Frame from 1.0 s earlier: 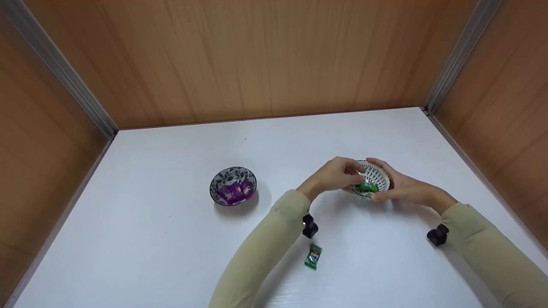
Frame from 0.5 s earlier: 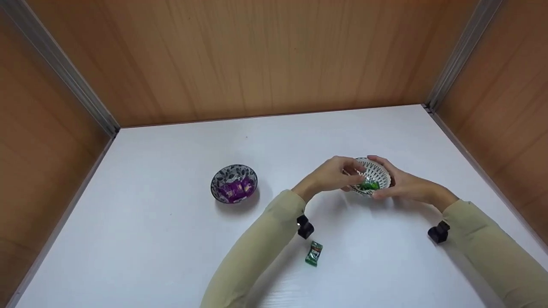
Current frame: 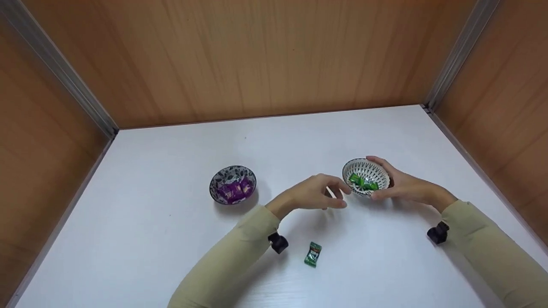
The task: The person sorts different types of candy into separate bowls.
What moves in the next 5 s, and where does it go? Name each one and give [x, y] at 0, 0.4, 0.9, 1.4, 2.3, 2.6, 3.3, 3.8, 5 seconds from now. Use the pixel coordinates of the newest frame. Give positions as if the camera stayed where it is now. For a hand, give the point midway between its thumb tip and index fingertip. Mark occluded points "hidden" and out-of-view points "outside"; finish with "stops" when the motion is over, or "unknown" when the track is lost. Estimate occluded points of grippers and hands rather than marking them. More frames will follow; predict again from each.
green wrapped candy: [313, 254] [313, 254] [316, 248] [318, 247] [322, 239] [331, 232] [356, 214] [366, 190] [363, 173]
left hand: [344, 202] [320, 238] [314, 255] [314, 257] [319, 244] [328, 236] [350, 215] [358, 188] [360, 170]

